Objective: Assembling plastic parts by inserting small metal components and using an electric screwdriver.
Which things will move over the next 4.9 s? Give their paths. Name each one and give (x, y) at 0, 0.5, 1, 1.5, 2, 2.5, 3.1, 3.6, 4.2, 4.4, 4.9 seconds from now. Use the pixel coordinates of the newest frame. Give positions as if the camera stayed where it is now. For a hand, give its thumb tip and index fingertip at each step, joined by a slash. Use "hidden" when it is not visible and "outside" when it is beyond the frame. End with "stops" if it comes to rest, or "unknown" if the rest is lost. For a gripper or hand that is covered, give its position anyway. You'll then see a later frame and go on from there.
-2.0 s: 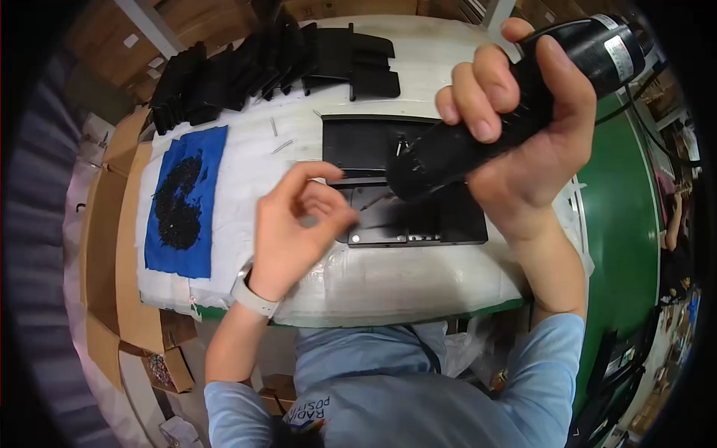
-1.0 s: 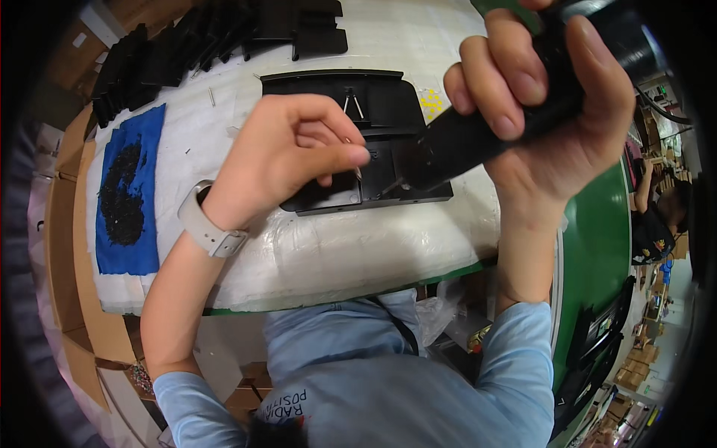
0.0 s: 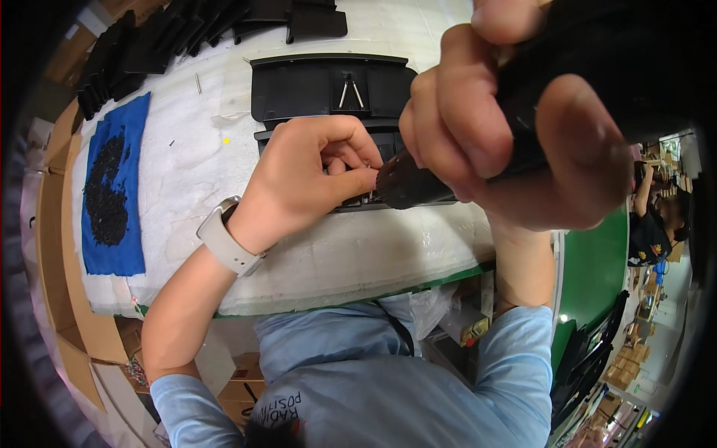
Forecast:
black electric screwdriver: (527, 118) (544, 110) (556, 104) (607, 105) (573, 120) (580, 139) (570, 108) (586, 117) (585, 122) (582, 118) (574, 88)
small metal spring: (198, 83) (198, 83) (198, 83) (198, 83) (198, 83) (198, 83) (274, 115) (370, 167) (382, 187) (382, 187) (382, 179)
left hand: (370, 175)/(367, 167) (364, 169)/(368, 164) (372, 169)/(375, 158) (183, 140)/(171, 142) (298, 178)/(300, 161) (322, 205)/(319, 184) (197, 90)/(199, 81) (356, 162)/(361, 155) (374, 175)/(368, 171) stops
right hand: (490, 87)/(446, 38) (360, 143)/(362, 53) (471, 116)/(414, 27) (590, 130)/(502, 34) (662, 115)/(618, 42) (628, 83)/outside (611, 57)/(572, 16) (629, 48)/outside (593, 19)/outside (577, 23)/outside (492, 85)/(435, 35)

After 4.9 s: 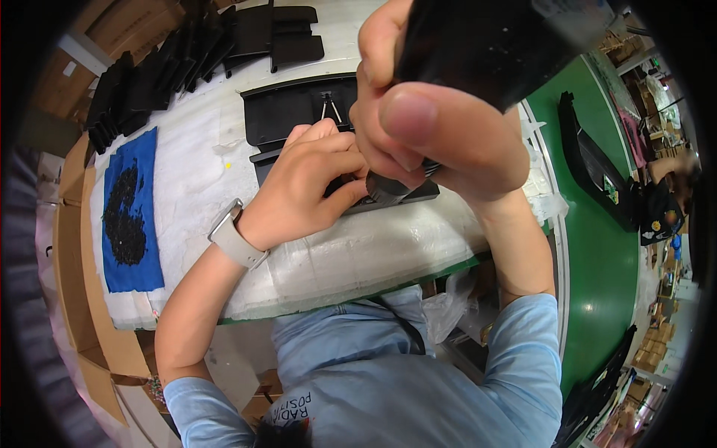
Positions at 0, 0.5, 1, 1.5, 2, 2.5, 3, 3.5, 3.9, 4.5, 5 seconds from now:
black electric screwdriver: (465, 73) (522, 57) (447, 59) (447, 59) (447, 59) (435, 61) (430, 62) outside outside outside outside
black plastic panel: (350, 179) (355, 175) (345, 190) (344, 192) (346, 198) (340, 194) stops
black plastic panel: (314, 110) (314, 110) (323, 110) (316, 104) (327, 116) (321, 127) stops
left hand: (361, 191)/(358, 184) (323, 198)/(315, 138) (292, 212)/(310, 198) (326, 248)/(328, 219) (320, 251)/(329, 228) (186, 194)/(182, 181) (123, 203)/(121, 207) (198, 147)/(208, 146) (288, 132)/(298, 132) (312, 165)/(307, 155) (255, 100)/(254, 78)
right hand: (377, 99)/(352, 65) outside (366, 99)/(369, 38) (381, 117)/(365, 82) (364, 142)/(349, 90) (423, 67)/(435, 52) (423, 76)/(434, 57) outside unknown

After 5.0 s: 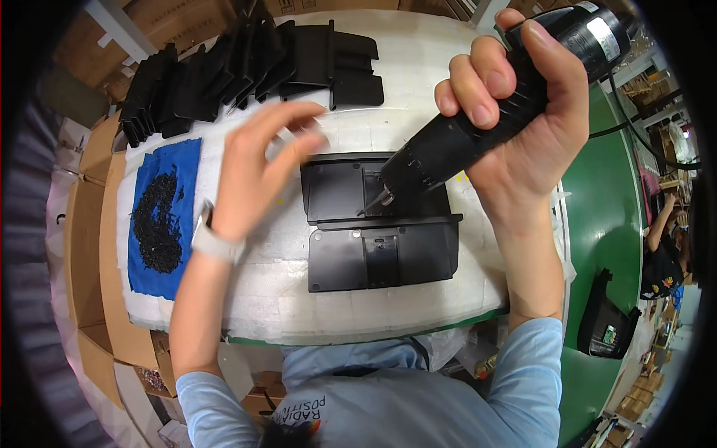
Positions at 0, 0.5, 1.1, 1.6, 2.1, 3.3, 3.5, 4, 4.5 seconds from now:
black electric screwdriver: (504, 106) (474, 117) (463, 119) (445, 124) (437, 99) (482, 51) (470, 43) (477, 63) (443, 55)
small metal spring: hidden hidden (369, 203) (367, 206) (367, 203) (346, 159) stops
left hand: (317, 147)/(317, 122) (305, 144)/(311, 131) (362, 197)/(366, 193) (358, 196)/(365, 194) (357, 195)/(361, 187) (145, 208)/(140, 214) (137, 207)/(135, 211) (339, 189)/(339, 185) (323, 191)/(329, 172)
right hand: (550, 39)/(503, 12) (519, 19)/outside (473, 55)/(440, 42) (446, 76)/(408, 65) (422, 85)/(375, 77) (465, 21)/(425, 8) (442, 20)/(411, 6) (524, 20)/outside (478, 19)/(432, 7)

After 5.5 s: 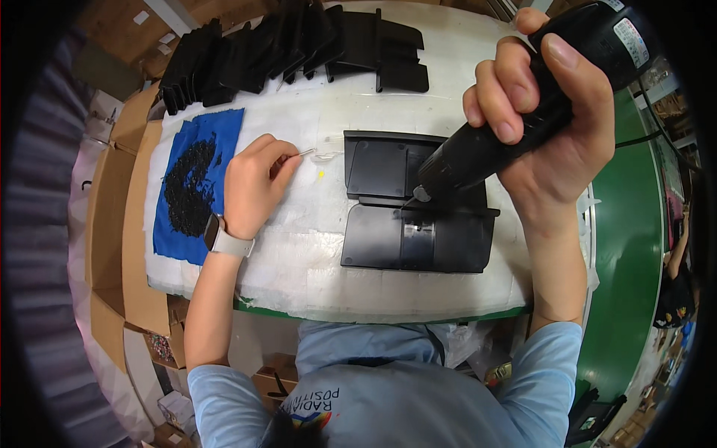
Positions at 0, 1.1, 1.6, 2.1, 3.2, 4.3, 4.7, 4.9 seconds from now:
black electric screwdriver: (532, 106) (521, 99) (529, 100) (520, 97) (518, 100) (512, 109) (509, 98) (509, 85)
small metal spring: (305, 152) (376, 150) (404, 162) (401, 171) (443, 173) (445, 173) (440, 171) (437, 170)
left hand: (295, 158)/(291, 154) (359, 141)/(379, 146) (368, 141)/(384, 137) (382, 175)/(388, 162) (421, 172)/(421, 167) (425, 175)/(413, 167) (422, 175)/(421, 165) (419, 173)/(437, 163)
right hand: (567, 46)/(511, 14) (589, 60)/(561, 46) (590, 37)/(557, 25) outside/(511, 9) (507, 9)/(499, 36) (478, 27)/(461, 19) (465, 57)/(448, 30) (468, 94)/(440, 71)

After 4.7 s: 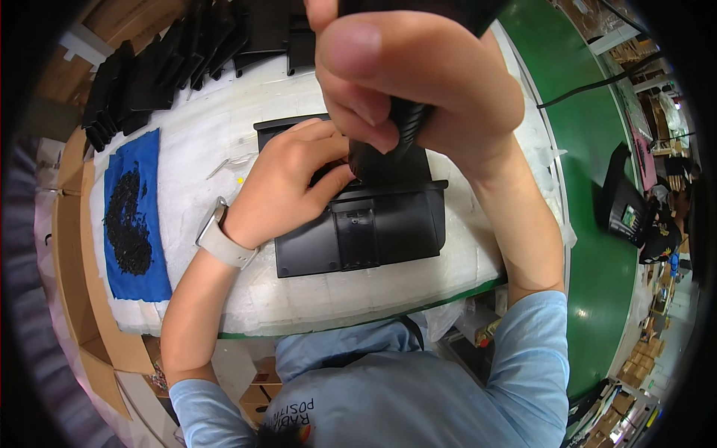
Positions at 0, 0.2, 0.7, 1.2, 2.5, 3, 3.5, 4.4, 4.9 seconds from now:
black electric screwdriver: (403, 67) (404, 48) (455, 0) outside (432, 103) (428, 76) (425, 64) (497, 196) (493, 216)
small metal spring: (349, 170) (345, 166) (336, 157) stops
small metal spring: (216, 169) (216, 169) (216, 169) (216, 169) (216, 169) (216, 169) (196, 176) (323, 270) (331, 268)
left hand: (346, 174)/(342, 163) (341, 173)/(360, 157) (294, 149)/(304, 128) (126, 214)/(119, 216) (289, 212)/(290, 203) (271, 214)/(275, 203) (218, 166)/(210, 162) (327, 244)/(325, 236) (332, 245)/(331, 243)
right hand: (295, 31)/outside (327, 81)/(306, 56) (365, 16)/outside (288, 53)/outside (515, 7)/outside outside outside (584, 131)/(445, 46) (439, 151)/(320, 108)

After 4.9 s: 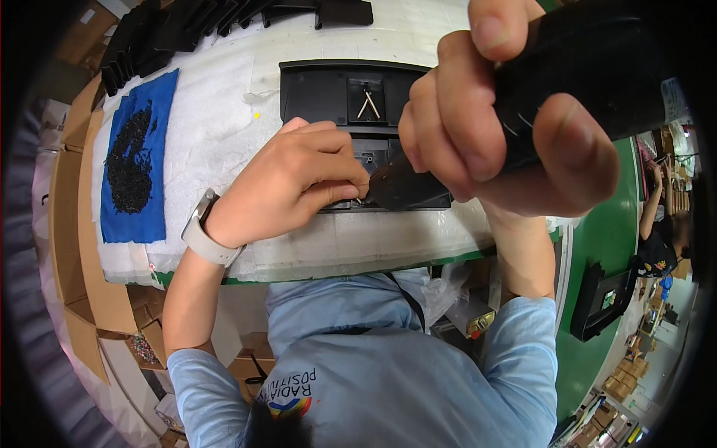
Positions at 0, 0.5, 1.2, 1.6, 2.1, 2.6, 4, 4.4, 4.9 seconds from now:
black electric screwdriver: (527, 112) (519, 110) (548, 112) (535, 103) (564, 118) (572, 129) (558, 118) (558, 139) (560, 144)
left hand: (355, 191)/(354, 189) (351, 195)/(351, 189) (250, 126)/(253, 111) (138, 143)/(133, 146) (297, 148)/(307, 151) (335, 174)/(334, 162) (270, 99)/(286, 66) (364, 175)/(369, 166) (368, 183)/(374, 174)
right hand: (486, 52)/(391, 23) (369, 184)/(362, 83) (625, 135)/(525, 27) (580, 104)/(506, 33) (660, 113)/(610, 23) (652, 129)/(604, 48) (635, 114)/(581, 27) (649, 98)/outside (639, 103)/outside

